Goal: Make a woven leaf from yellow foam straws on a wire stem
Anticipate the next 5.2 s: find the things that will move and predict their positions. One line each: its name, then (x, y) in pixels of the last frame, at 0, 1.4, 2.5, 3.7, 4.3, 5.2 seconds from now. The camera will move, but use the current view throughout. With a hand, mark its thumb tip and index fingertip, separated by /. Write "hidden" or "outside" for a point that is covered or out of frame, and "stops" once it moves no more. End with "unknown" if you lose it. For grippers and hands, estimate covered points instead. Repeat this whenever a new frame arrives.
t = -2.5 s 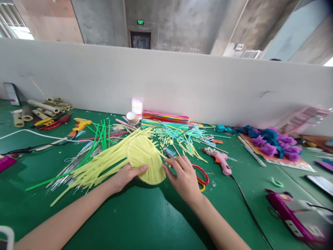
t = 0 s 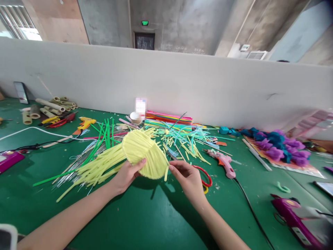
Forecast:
yellow woven leaf on wire stem: (145, 154) (146, 155) (147, 156) (145, 155) (145, 157) (149, 163)
left hand: (146, 159)/(148, 149) (147, 160)/(149, 150) (147, 160)/(150, 151) (147, 158)/(150, 149) (150, 166)/(153, 154) (153, 173)/(158, 162)
right hand: (170, 167)/(169, 165) (170, 171)/(167, 171) (171, 168)/(168, 172) (168, 170)/(170, 168) (170, 167)/(169, 171) (166, 169)/(167, 171)

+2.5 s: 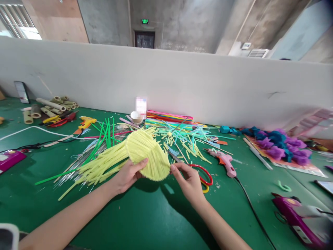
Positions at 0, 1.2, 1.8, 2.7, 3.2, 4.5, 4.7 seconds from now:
yellow woven leaf on wire stem: (148, 155) (146, 154) (146, 156) (150, 162) (149, 161) (142, 157) (141, 181)
left hand: (148, 159)/(151, 150) (148, 157)/(151, 148) (151, 165)/(154, 153) (155, 172)/(159, 161) (152, 168)/(156, 155) (149, 164)/(153, 155) (148, 166)/(151, 156)
right hand: (172, 167)/(169, 171) (169, 169)/(171, 167) (171, 166)/(170, 169) (168, 168)/(168, 170) (167, 170)/(167, 170) (178, 159)/(167, 162) (171, 164)/(166, 161)

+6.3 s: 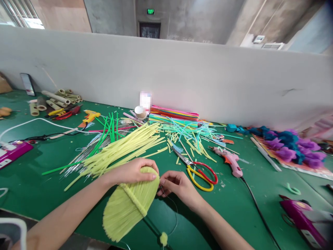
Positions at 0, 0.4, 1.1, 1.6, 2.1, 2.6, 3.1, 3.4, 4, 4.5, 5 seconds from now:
yellow woven leaf on wire stem: (132, 200) (130, 205) (132, 202) (133, 204) (133, 205) (132, 205) (131, 204) (133, 204) (144, 184) (148, 175) (149, 184)
left hand: (158, 177)/(157, 177) (157, 179)/(155, 180) (157, 165)/(157, 171) (159, 170)/(157, 173) (160, 172)/(158, 174) (157, 180)/(159, 175) (154, 178)/(160, 176) (156, 176)/(160, 173) (151, 154)/(152, 158) (154, 164)/(156, 158) (158, 173)/(160, 165)
right hand: (160, 180)/(159, 185) (157, 183)/(158, 186) (158, 180)/(159, 181) (158, 181)/(159, 181) (158, 181)/(159, 181) (157, 181)/(159, 181) (157, 181)/(158, 179) (158, 180)/(159, 177) (169, 167)/(170, 165) (167, 170)/(170, 162) (165, 175)/(167, 177)

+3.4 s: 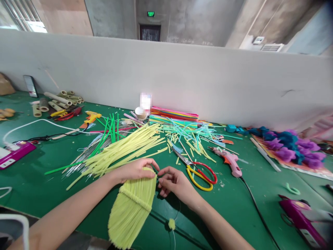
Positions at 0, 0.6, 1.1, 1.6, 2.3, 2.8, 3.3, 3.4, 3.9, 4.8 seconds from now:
yellow woven leaf on wire stem: (133, 203) (145, 184) (148, 175) (149, 184) (148, 188) stops
left hand: (156, 176)/(160, 172) (151, 154)/(152, 157) (154, 164)/(156, 157) (158, 172)/(160, 165) (160, 177)/(162, 172) (159, 174)/(160, 168) stops
right hand: (158, 179)/(159, 176) (169, 167)/(170, 165) (167, 170)/(170, 162) (165, 174)/(167, 176) (163, 179)/(161, 175) (165, 180)/(161, 177) (165, 182)/(162, 181) (165, 182)/(162, 180) (165, 181)/(161, 179) (163, 186)/(158, 181)

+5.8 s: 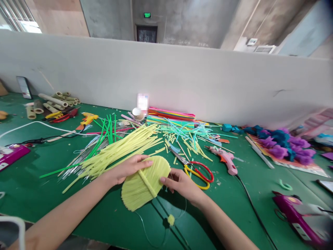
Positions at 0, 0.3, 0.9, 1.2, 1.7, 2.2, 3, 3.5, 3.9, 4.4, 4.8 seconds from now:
yellow woven leaf on wire stem: (146, 183) (145, 181) (141, 193) (135, 197) (129, 203) (129, 203) (148, 181) (161, 163) (174, 147) (160, 142) (156, 146)
left hand: (154, 163)/(154, 162) (153, 160)/(153, 160) (152, 167)/(153, 168) (156, 174)/(154, 175) (156, 179)/(153, 183) (157, 178)/(152, 182) (142, 165)/(150, 153) (139, 151)/(141, 144) (145, 147)/(154, 156) (145, 147)/(157, 148) (145, 147)/(150, 147)
right hand: (159, 179)/(158, 179) (163, 172)/(162, 172) (165, 171)/(167, 176) (159, 176)/(162, 181) (153, 179)/(156, 185) (153, 178)/(156, 185) (169, 163)/(170, 171) (181, 155)/(181, 162) (192, 150)/(191, 150) (156, 189)/(163, 153) (165, 169)/(169, 150)

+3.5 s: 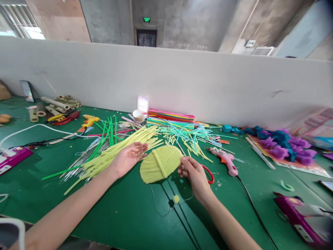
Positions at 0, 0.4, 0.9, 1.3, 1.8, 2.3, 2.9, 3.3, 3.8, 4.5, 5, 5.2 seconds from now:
yellow woven leaf on wire stem: (161, 164) (174, 148) (160, 143) (156, 147) (163, 149) (165, 150) (153, 164) (137, 141) (131, 136) (136, 137) (143, 140) (142, 141)
scissors with red and yellow handles: (204, 174) (204, 174) (204, 174) (204, 174) (204, 174) (204, 174) (204, 174) (190, 169) (191, 154) (200, 161) (175, 171) (171, 173)
left hand: (139, 152)/(141, 145) (146, 148)/(154, 158) (145, 148)/(157, 149) (146, 149)/(150, 149) (143, 147)/(148, 149) (146, 149)/(151, 154) (147, 154)/(152, 156) (130, 140)/(135, 138) (123, 138)/(128, 134) (127, 136)/(136, 133) (132, 139)/(142, 137) (133, 139)/(143, 138)
right hand: (181, 157)/(181, 164) (191, 151)/(191, 151) (156, 190)/(163, 154) (165, 170)/(169, 152) (176, 158)/(170, 158) (182, 155)/(177, 159) (178, 158)/(173, 164) (191, 173)/(192, 163) (186, 158)/(190, 150) (186, 161)/(196, 150) (167, 174)/(172, 164) (165, 176)/(169, 163)

